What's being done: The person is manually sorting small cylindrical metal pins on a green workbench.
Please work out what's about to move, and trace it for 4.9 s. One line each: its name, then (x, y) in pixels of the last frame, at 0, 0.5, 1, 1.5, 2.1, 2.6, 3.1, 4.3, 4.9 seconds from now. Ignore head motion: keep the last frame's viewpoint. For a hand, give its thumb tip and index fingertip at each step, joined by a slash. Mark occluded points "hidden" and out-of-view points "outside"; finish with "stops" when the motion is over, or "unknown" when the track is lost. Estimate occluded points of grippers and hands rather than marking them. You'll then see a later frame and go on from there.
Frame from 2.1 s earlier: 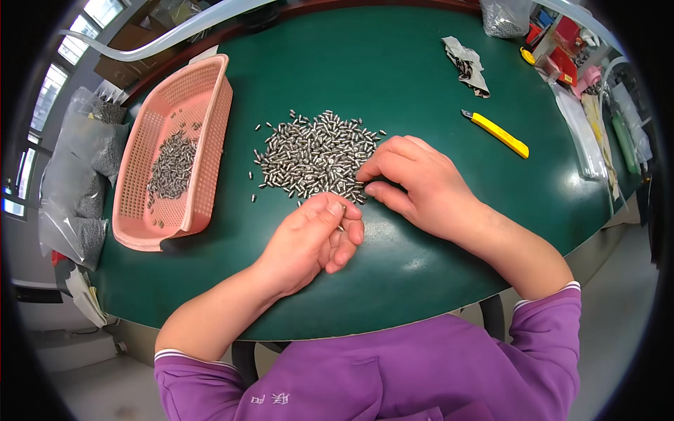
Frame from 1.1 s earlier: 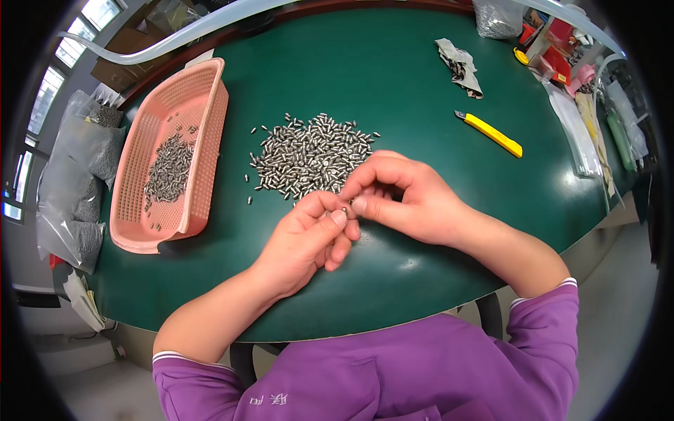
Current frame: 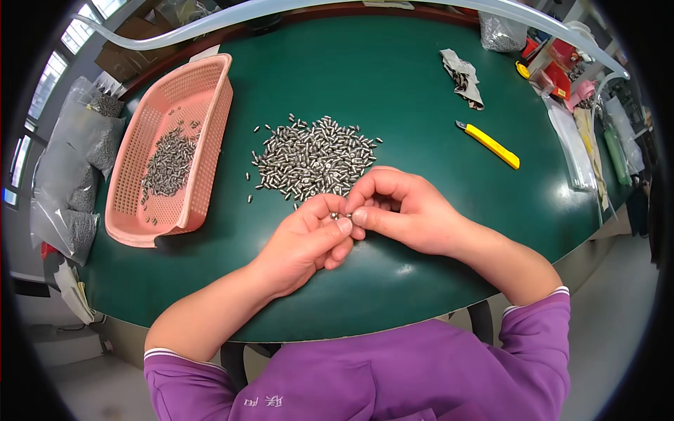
handful of small metal pins: (334, 217) (333, 222) (332, 229) (333, 217) (330, 227) (333, 221) (333, 231) stops
left hand: (345, 216)/(354, 209) (340, 210)/(351, 216) (329, 205)/(347, 212) (343, 215)/(353, 208) (325, 200)/(349, 212) (348, 218)/(354, 215) (329, 202)/(351, 216) (323, 198)/(348, 205) (329, 204)/(344, 206)
right hand: (356, 215)/(351, 210) (376, 186)/(369, 177) (373, 195)/(371, 186) (356, 220)/(354, 209) (377, 187)/(371, 178) (361, 219)/(356, 208) (372, 195)/(365, 189) (369, 207)/(368, 194) (367, 201)/(369, 191)

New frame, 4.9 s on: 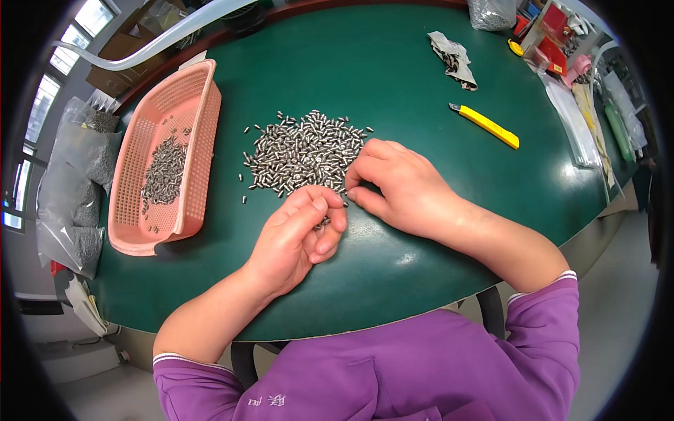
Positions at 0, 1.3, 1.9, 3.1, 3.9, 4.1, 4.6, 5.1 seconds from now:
right hand: (361, 192)/(362, 182) (357, 192)/(359, 185) (362, 183)/(353, 173) (364, 198)/(358, 190) (360, 190)/(354, 181) (357, 202)/(352, 192) (356, 194)/(357, 182) (377, 164)/(360, 159)

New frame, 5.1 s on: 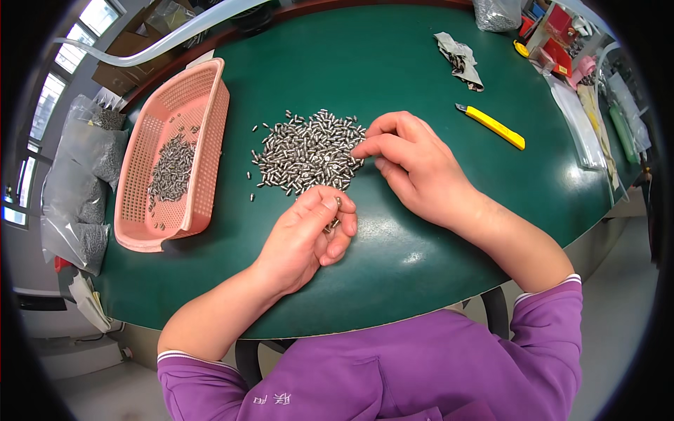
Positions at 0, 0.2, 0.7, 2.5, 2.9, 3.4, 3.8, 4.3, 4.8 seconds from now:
handful of small metal pins: (332, 224) (328, 218) (327, 218) (331, 225) (331, 227) (326, 210) (332, 221) stops
left hand: (331, 196)/(349, 205) (319, 191)/(348, 204) (318, 191)/(348, 203) (333, 198)/(352, 204) (334, 201)/(354, 204) (341, 206)/(350, 198) (330, 196)/(352, 201) stops
right hand: (384, 163)/(368, 158) (392, 169)/(372, 172) (441, 107)/(441, 98) (387, 158)/(380, 149) (386, 158)/(386, 151) (358, 200)/(349, 194) (396, 149)/(373, 125) (381, 181)/(363, 168) (388, 180)/(381, 169)

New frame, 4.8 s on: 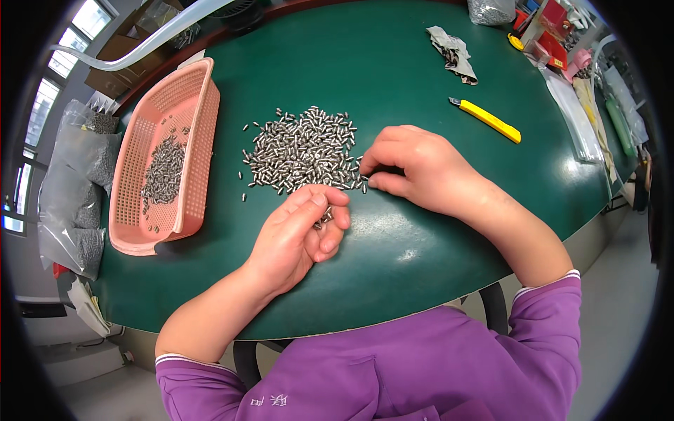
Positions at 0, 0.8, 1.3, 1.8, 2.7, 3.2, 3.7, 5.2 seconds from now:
left hand: (320, 193)/(343, 198) (335, 203)/(343, 205) (326, 201)/(341, 209) (337, 205)/(345, 206) (333, 202)/(345, 203) (329, 198)/(344, 207) (326, 196)/(344, 204) (338, 204)/(348, 209)
right hand: (381, 176)/(374, 166) (365, 187)/(362, 178) (375, 178)/(372, 170) (357, 197)/(351, 190) (369, 188)/(367, 179) (365, 190)/(359, 182) (363, 192)/(361, 183) (357, 198)/(355, 191)

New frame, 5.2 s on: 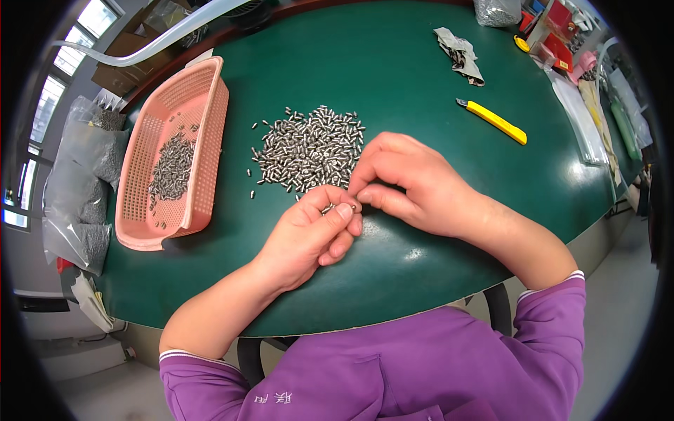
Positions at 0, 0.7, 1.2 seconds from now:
left hand: (346, 202)/(356, 207) (328, 188)/(348, 208) (337, 194)/(348, 207)
right hand: (366, 196)/(363, 189) (376, 178)/(373, 170) (385, 171)/(385, 163)

